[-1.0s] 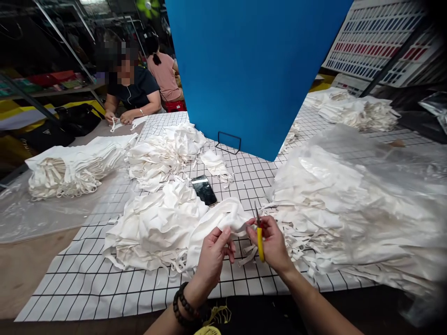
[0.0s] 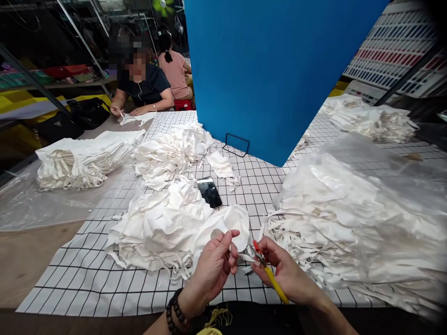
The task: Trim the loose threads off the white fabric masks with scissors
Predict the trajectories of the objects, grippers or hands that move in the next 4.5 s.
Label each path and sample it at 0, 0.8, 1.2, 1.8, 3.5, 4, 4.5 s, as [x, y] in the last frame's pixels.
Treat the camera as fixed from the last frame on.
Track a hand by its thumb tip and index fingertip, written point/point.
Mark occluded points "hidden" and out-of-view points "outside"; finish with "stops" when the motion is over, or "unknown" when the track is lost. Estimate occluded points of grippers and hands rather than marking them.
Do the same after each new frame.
red and yellow scissors: [264, 264] [258, 248] [257, 250] [265, 260] [307, 231] [289, 217] [277, 274]
white fabric mask: [222, 228] [223, 230] [223, 229] [223, 232] [188, 206] [175, 207] [175, 207]
left hand: [231, 230]/[238, 232] [239, 246]/[244, 256] [238, 241]/[241, 251] [242, 249]/[248, 257] [195, 226]/[187, 226] [233, 226]/[235, 225] [267, 244]/[260, 251]
right hand: [254, 266]/[260, 259] [245, 244]/[254, 233] [245, 250]/[254, 242] [261, 267]/[267, 255] [301, 231]/[307, 230] [288, 218]/[289, 215] [279, 270]/[274, 264]

